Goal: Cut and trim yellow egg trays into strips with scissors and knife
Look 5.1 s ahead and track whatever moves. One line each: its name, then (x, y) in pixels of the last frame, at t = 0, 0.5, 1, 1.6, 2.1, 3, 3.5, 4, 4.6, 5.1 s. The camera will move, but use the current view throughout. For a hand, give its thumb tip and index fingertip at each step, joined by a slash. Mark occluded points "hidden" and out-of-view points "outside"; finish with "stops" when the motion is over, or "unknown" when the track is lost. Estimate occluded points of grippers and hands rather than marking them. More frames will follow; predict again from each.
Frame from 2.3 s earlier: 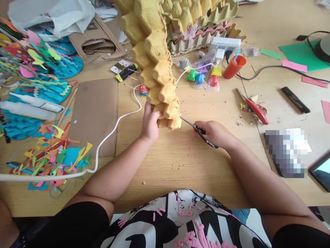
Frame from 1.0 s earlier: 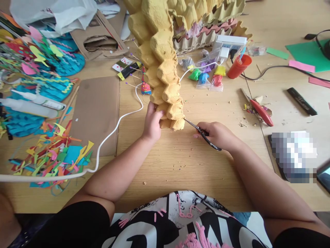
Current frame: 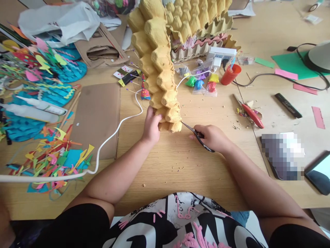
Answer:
right hand: (190, 136)/(200, 137) (190, 139)/(197, 137) (189, 138)/(194, 135) (189, 138)/(193, 133) (189, 138)/(192, 133) (190, 143)/(196, 142) (189, 142)/(196, 142) (188, 141)/(197, 142) (189, 139)/(197, 141) (187, 139)/(197, 139)

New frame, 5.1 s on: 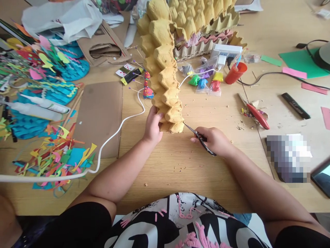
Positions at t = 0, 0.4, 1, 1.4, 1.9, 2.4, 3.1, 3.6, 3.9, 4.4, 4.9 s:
yellow egg tray strip: (162, 69) (165, 72) (177, 74) (178, 74) (145, 70) (140, 62) (137, 62) (135, 63) (137, 62) (156, 67) (164, 71)
black-handled scissors: (199, 136) (202, 138) (212, 124) (213, 125) (205, 128) (203, 126) (203, 125) (203, 124) (204, 124) (209, 122) (204, 125)
left hand: (164, 111)/(165, 104) (163, 112)/(166, 105) (169, 119)/(168, 103) (173, 120)/(169, 100) (175, 120)/(167, 97) (181, 127)/(178, 109) (182, 127)/(178, 107) (181, 127)/(178, 109) (181, 128)/(177, 108) (179, 125)/(177, 105) (171, 121)/(171, 102)
right hand: (190, 140)/(199, 140) (193, 145)/(200, 143) (198, 130)/(201, 124) (197, 130)/(204, 126) (196, 129)/(200, 119) (194, 130)/(199, 121) (195, 127)/(199, 121) (195, 127)/(200, 121) (195, 127)/(199, 122) (197, 125)/(203, 122) (195, 129)/(200, 121)

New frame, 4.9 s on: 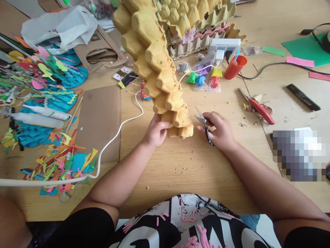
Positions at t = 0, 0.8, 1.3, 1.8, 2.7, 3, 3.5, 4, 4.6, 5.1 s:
yellow egg tray strip: (158, 71) (168, 73) (168, 73) (166, 73) (172, 73) (173, 72) (179, 72) (180, 73) (179, 74) (174, 73)
left hand: (169, 122)/(168, 102) (168, 120)/(169, 101) (167, 118)/(169, 104) (167, 118)/(169, 106) (174, 121)/(171, 107) (176, 123)/(173, 108) (180, 126)/(175, 110) (179, 126)/(175, 111) (179, 125)/(175, 110) (175, 122)/(172, 108)
right hand: (195, 129)/(200, 120) (194, 130)/(197, 123) (195, 129)/(197, 123) (194, 130)/(198, 123) (196, 126)/(202, 117) (193, 131)/(199, 120) (194, 131)/(198, 123) (201, 129)/(200, 127) (194, 129)/(199, 123) (198, 127)/(201, 121)

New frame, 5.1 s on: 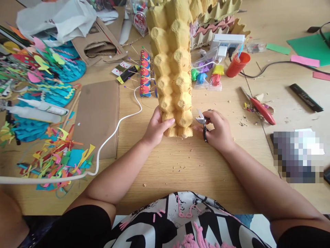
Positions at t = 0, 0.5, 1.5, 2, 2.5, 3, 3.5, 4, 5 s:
yellow egg tray strip: (173, 69) (176, 69) (180, 72) (177, 72) (169, 70) (165, 72) (158, 71) (152, 70) (153, 72)
black-handled scissors: (203, 123) (201, 124) (200, 124) (199, 124) (202, 125) (198, 126) stops
left hand: (173, 119)/(171, 105) (175, 122)/(172, 107) (176, 123)/(173, 107) (174, 122)/(171, 108) (168, 117)/(170, 102) (171, 120)/(170, 97) (168, 117)/(168, 98) (164, 115)/(164, 97) (163, 114)/(163, 97)

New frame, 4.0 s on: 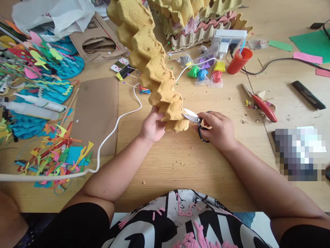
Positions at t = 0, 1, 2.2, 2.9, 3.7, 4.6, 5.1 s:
yellow egg tray strip: (152, 65) (153, 66) (154, 66) (152, 65) (148, 65) (161, 65) (160, 64)
black-handled scissors: (198, 121) (198, 121) (198, 120) (199, 120) (200, 120) (202, 125) (204, 125)
left hand: (164, 111)/(164, 93) (163, 110)/(163, 93) (166, 112)/(167, 95) (167, 114)/(167, 98) (170, 113)/(171, 98) (169, 109)/(165, 93) (167, 111)/(163, 93)
right hand: (195, 124)/(196, 117) (195, 123)/(197, 118) (196, 124)/(197, 118) (194, 124)/(197, 117) (193, 124)/(198, 118) (189, 131)/(198, 130) (192, 131)/(198, 131)

